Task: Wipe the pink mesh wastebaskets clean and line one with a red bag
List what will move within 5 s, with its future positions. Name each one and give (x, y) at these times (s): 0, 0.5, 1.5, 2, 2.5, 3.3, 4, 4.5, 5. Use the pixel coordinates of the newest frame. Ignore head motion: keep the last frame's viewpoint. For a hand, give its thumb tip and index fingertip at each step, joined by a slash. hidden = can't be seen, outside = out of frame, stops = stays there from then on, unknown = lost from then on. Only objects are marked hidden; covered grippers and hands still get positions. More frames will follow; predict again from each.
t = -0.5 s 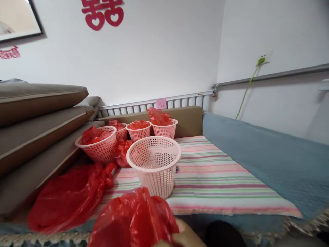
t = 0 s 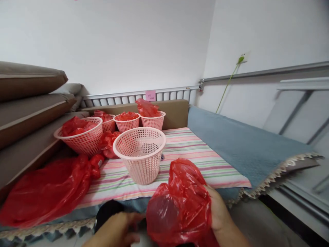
red plastic bag: (181, 204) (198, 214) (171, 212) (159, 131) (133, 119) (135, 145) (143, 144) stops
left hand: (137, 236)/(145, 218) (163, 202)/(167, 198) (113, 193)/(122, 189) (94, 107)/(97, 112) (89, 103)/(92, 105) (112, 132)/(111, 133) (123, 129)/(123, 130) unknown
right hand: (191, 185)/(189, 179) (236, 187)/(205, 178) (229, 198)/(215, 194) (226, 94)/(214, 95) (175, 99)/(173, 91) (156, 127)/(156, 126) (155, 125)/(153, 123) unknown

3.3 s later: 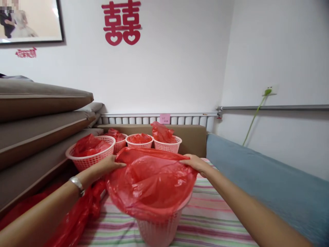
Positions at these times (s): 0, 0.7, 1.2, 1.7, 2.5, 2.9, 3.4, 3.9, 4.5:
red plastic bag: (153, 184) (158, 177) (158, 178) (158, 179) (159, 184) (156, 187) (158, 192) (157, 190) (154, 198)
left hand: (128, 163)/(125, 164) (137, 154)/(135, 155) unknown
right hand: (179, 162)/(178, 160) (173, 155)/(171, 152) unknown

